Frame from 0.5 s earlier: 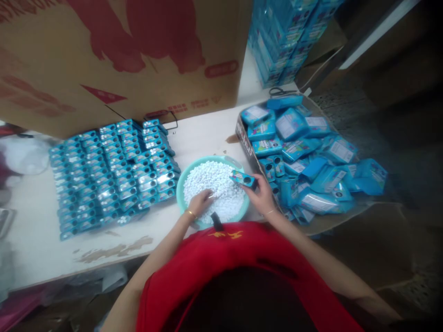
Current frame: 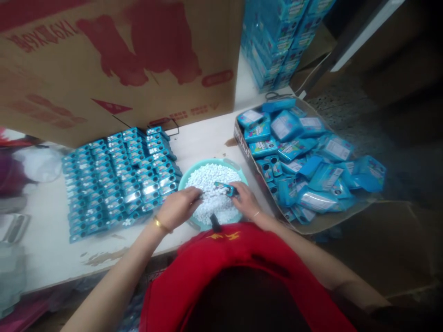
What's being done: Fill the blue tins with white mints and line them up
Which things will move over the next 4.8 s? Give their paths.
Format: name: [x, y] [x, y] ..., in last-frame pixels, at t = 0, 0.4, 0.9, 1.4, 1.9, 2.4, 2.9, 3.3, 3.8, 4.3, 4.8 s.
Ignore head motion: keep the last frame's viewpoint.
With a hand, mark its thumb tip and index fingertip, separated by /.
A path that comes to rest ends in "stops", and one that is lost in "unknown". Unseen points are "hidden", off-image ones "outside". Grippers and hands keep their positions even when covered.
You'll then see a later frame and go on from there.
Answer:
metal scoop: [209, 194] [214, 194] [180, 209] [152, 210] [195, 215] [218, 198] [209, 194] [213, 195] [208, 192] [209, 191] [217, 191]
blue mint tin: [225, 189] [228, 193] [182, 218] [141, 219] [153, 213] stops
blue mint tin: hidden hidden hidden hidden [261, 215] [251, 198] [225, 191] [223, 193] [239, 187] [236, 186] [226, 189]
left hand: [202, 201]/[202, 198] [202, 205]/[203, 199] [176, 229]/[173, 220] [150, 222]/[144, 215] [189, 219]/[189, 218] [217, 199]/[216, 197] [199, 202]/[200, 198] [202, 199]/[203, 201] [206, 196]/[207, 194] [200, 197]/[201, 192] [206, 197]/[206, 200]
right hand: [234, 196]/[228, 186] [228, 199]/[224, 190] [253, 196]/[259, 184] unknown

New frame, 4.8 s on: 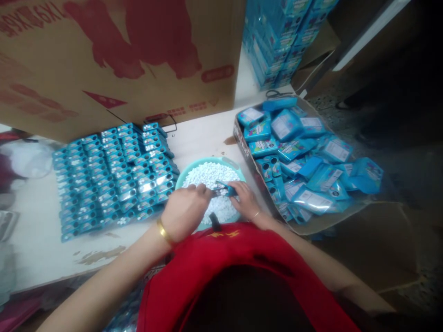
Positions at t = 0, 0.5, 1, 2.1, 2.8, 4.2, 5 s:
metal scoop: [216, 192] [212, 192] [208, 192] [210, 195] [214, 193] [215, 195] [203, 136]
blue mint tin: [225, 189] [237, 185] [232, 186] [242, 182] [223, 190] [221, 193] [199, 147]
left hand: [204, 198]/[204, 200] [210, 196]/[211, 193] [198, 198]/[199, 194] [212, 197]/[212, 194] [203, 198]/[203, 200] [201, 202]/[201, 205] [191, 149]/[191, 145]
right hand: [233, 195]/[226, 185] [238, 193]/[239, 182] [237, 193]/[234, 183] [243, 189]/[246, 179] [231, 196]/[225, 186] [229, 198]/[224, 189] [269, 158]/[278, 148]

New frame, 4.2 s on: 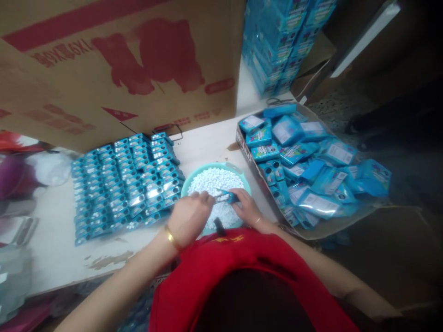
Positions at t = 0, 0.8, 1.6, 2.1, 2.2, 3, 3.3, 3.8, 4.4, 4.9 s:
metal scoop: [219, 198] [208, 143] [198, 155] [208, 206] [212, 205] [213, 204] [206, 197] [214, 196] [209, 198] [215, 199]
blue mint tin: [226, 196] [205, 154] [179, 138] stops
blue mint tin: [251, 124] [251, 124] [255, 127] [252, 150] [250, 159] [244, 203] [237, 191] [223, 197] [242, 187] [241, 187]
left hand: [207, 205]/[207, 207] [197, 155]/[197, 151] [190, 159]/[192, 158] [204, 212]/[206, 211] [211, 209]/[213, 207] [211, 205]/[212, 201] [198, 202]/[200, 197] [206, 203]/[206, 199] [206, 203]/[207, 202] [204, 203]/[204, 199]
right hand: [234, 202]/[229, 192] [272, 162]/[280, 153] [251, 137]/[256, 126] unknown

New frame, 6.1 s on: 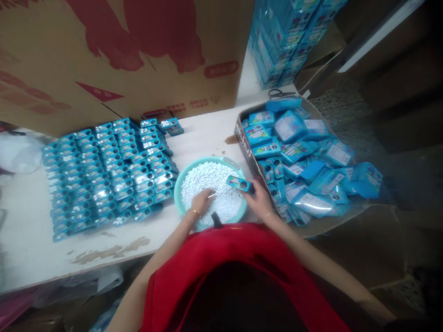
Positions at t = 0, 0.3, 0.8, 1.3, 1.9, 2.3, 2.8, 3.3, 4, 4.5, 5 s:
metal scoop: [212, 195] [211, 195] [220, 193] [205, 188] [211, 193] [220, 193] [204, 194] [211, 195] [217, 190] [210, 142] [175, 122]
blue mint tin: [239, 184] [237, 185] [224, 190] [240, 182] [234, 185] [226, 188] [235, 198] [236, 196] [228, 191] [204, 150] [170, 128]
left hand: [215, 196]/[215, 194] [201, 201]/[202, 196] [208, 200]/[208, 203] [204, 192]/[205, 191] [202, 199]/[202, 193] [208, 199]/[207, 201] [200, 199]/[201, 197] [202, 198]/[202, 194] [202, 199]/[204, 201] [202, 154]/[198, 151] [172, 132]/[168, 129]
right hand: [243, 192]/[245, 181] [243, 192]/[242, 182] [235, 196]/[228, 186] [245, 191]/[245, 181] [241, 193]/[239, 182] [235, 195]/[230, 185] [234, 196]/[236, 190] [239, 205]/[241, 193] [231, 198]/[227, 189] [245, 144]/[250, 133] [245, 131]/[263, 117]

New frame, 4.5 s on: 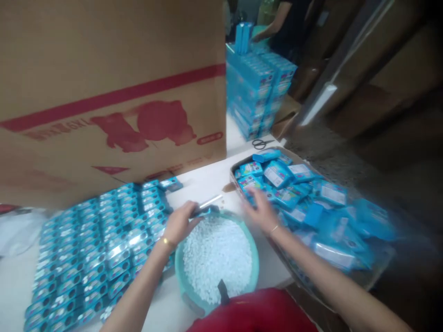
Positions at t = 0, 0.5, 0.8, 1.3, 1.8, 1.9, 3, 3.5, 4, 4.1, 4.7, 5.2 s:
metal scoop: [210, 202] [177, 181] [175, 182] [205, 256] [222, 259] [218, 269] [219, 254] [216, 264] [218, 253] [205, 254] [219, 256] [227, 261]
blue mint tin: [205, 212] [173, 188] stops
blue mint tin: [251, 184] [250, 180] [254, 181] [253, 254] [254, 252] [246, 255] [250, 241] [238, 247] [239, 248] [240, 244] [249, 237] [232, 249]
left hand: [203, 217]/[199, 213] [175, 190]/[171, 187] [175, 189]/[167, 181] [200, 265]/[202, 264] [211, 268]/[210, 262] [208, 274]/[208, 266] [221, 255]/[222, 251] [208, 273]/[208, 266] [206, 268]/[205, 266] [197, 264]/[196, 263] [214, 265]/[213, 258] [217, 273]/[217, 275]
right hand: [243, 203]/[245, 190] [241, 184]/[255, 168] [246, 177]/[260, 166] [252, 248]/[252, 236] [257, 265]/[255, 251] [254, 266]/[248, 252] [252, 253]/[254, 242] [249, 258]/[241, 246] [247, 258]/[240, 246] [250, 255]/[244, 243] [252, 249]/[253, 239] [245, 258]/[234, 246]

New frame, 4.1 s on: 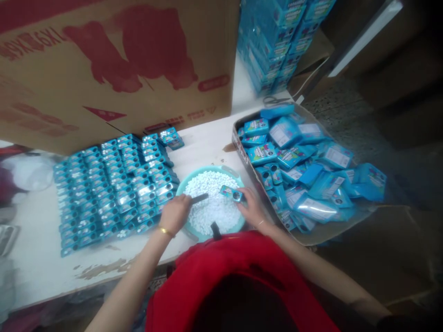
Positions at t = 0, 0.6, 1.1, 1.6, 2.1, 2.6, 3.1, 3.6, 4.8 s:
metal scoop: [199, 198] [212, 202] [218, 201] [206, 196] [215, 200] [221, 199] [205, 205] [215, 203] [235, 194]
blue mint tin: [232, 194] [240, 188] [224, 197] [237, 189] [240, 187] [225, 195] [237, 189] [240, 189] [229, 199]
left hand: [191, 205]/[191, 204] [207, 207]/[206, 203] [208, 208]/[208, 210] [202, 202]/[202, 200] [206, 204]/[206, 201] [210, 206]/[209, 209] [200, 209]/[200, 208] [218, 206]/[218, 202] [224, 207]/[224, 192]
right hand: [239, 202]/[236, 192] [243, 196]/[245, 188] [235, 204]/[226, 193] [243, 198]/[241, 188] [243, 195]/[244, 187] [236, 202]/[228, 192] [241, 197]/[241, 188] [241, 195]/[244, 187] [227, 204]/[224, 194]

